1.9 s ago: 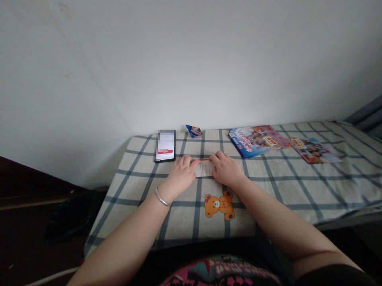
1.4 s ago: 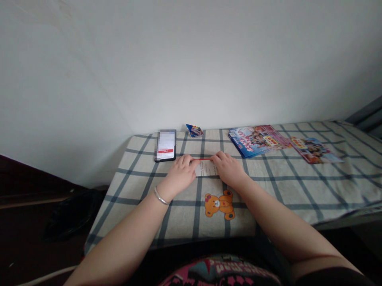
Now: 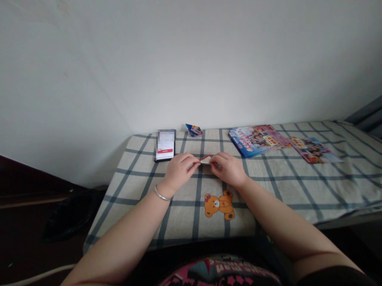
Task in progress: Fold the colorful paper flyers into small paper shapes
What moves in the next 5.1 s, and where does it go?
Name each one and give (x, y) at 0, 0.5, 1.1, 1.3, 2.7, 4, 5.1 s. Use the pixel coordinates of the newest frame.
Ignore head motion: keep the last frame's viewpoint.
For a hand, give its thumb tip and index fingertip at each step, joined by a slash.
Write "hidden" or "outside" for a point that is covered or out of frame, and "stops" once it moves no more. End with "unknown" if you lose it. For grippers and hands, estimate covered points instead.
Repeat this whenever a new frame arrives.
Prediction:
left hand: (199, 164)/(198, 164) (201, 166)/(200, 167) (201, 167)/(199, 171) (200, 166)/(199, 171) (202, 166)/(203, 168) (202, 166)/(203, 166) (192, 156)/(192, 158)
right hand: (213, 164)/(211, 165) (208, 167)/(207, 167) (207, 170)/(206, 171) (206, 168)/(206, 170) (209, 167)/(209, 169) (209, 166)/(209, 168) (219, 158)/(217, 159)

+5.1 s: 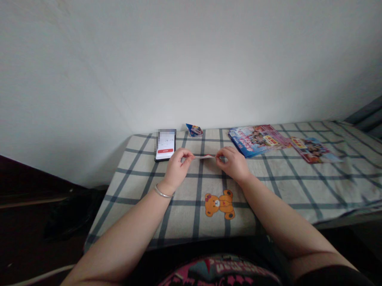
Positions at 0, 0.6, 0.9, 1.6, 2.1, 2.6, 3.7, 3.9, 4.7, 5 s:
left hand: (192, 155)/(192, 158) (201, 165)/(199, 165) (197, 165)/(202, 162) (191, 163)/(197, 154) (195, 163)/(201, 151) (201, 170)/(205, 167) (200, 170)/(197, 171) stops
right hand: (219, 158)/(217, 159) (215, 158)/(214, 159) (216, 158)/(214, 158) (216, 162)/(212, 153) (221, 155)/(214, 150) (225, 156)/(217, 155) (214, 167)/(214, 169) (214, 167)/(214, 168) (212, 163)/(212, 164) (214, 159)/(215, 160)

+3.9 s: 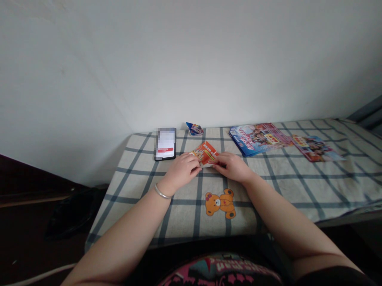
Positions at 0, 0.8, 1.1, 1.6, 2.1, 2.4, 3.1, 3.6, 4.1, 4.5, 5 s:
left hand: (201, 169)/(198, 170) (201, 170)/(198, 171) (200, 170)/(199, 171) (203, 173)/(205, 172) (203, 174)/(205, 173) (202, 173)/(205, 172) (203, 173)/(207, 168) (206, 175)/(211, 168) (207, 176)/(212, 170) (205, 171)/(210, 164) (205, 172)/(209, 162)
right hand: (215, 166)/(214, 167) (213, 162)/(213, 162) (214, 158)/(215, 159) (219, 157)/(220, 159) (214, 164)/(214, 166) (217, 164)/(218, 166) (214, 159)/(218, 160) (213, 155)/(216, 156) (214, 156)/(217, 156) (214, 158)/(211, 155) (214, 158)/(209, 155)

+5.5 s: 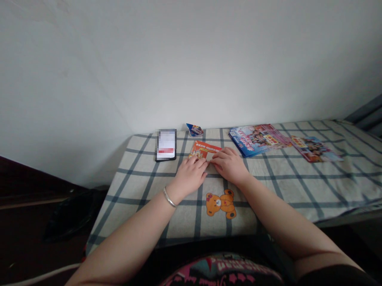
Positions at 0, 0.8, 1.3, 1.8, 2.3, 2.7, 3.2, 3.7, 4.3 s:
left hand: (206, 174)/(209, 164) (205, 172)/(209, 165) (208, 174)/(211, 164) (209, 172)/(211, 164) (205, 172)/(208, 167) (202, 172)/(203, 170) (202, 171)/(203, 171) (202, 169)/(203, 165) (202, 170)/(206, 164)
right hand: (213, 164)/(211, 163) (218, 158)/(221, 162) (224, 154)/(227, 156) (215, 162)/(216, 165) (216, 160)/(217, 164) (217, 159)/(219, 163) (228, 154)/(229, 155) (224, 157)/(224, 156) (225, 156)/(221, 154)

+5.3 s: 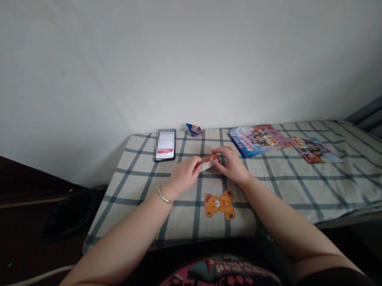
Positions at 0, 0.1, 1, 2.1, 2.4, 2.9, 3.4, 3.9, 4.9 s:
red and white paper flyer: (207, 162) (207, 164) (202, 155) (201, 155) (203, 155) stops
left hand: (200, 165)/(201, 164) (200, 165)/(200, 164) (192, 154)/(191, 151) (194, 155)/(191, 151) (195, 154)/(194, 156) (198, 164)/(196, 174) (203, 174)/(208, 167) (204, 173)/(208, 167) (202, 174)/(203, 176)
right hand: (214, 162)/(212, 154) (212, 164)/(210, 159) (219, 155)/(220, 156) (216, 157)/(218, 160) (218, 156)/(221, 158) (220, 159)/(222, 160) (223, 161)/(221, 159) (216, 166)/(213, 164) (211, 162)/(213, 163)

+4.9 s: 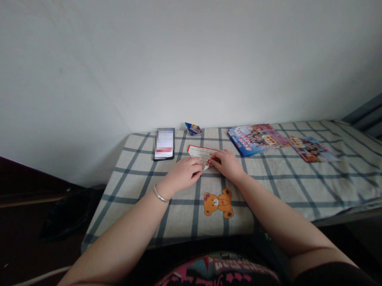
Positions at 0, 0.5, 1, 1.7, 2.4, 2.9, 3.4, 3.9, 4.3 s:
left hand: (200, 173)/(202, 175) (203, 178)/(209, 174) (202, 175)/(207, 175) (202, 175)/(207, 175) (203, 176)/(209, 172) (203, 176)/(209, 173) (204, 176)/(209, 173) (204, 175)/(210, 171) (206, 178)/(209, 172)

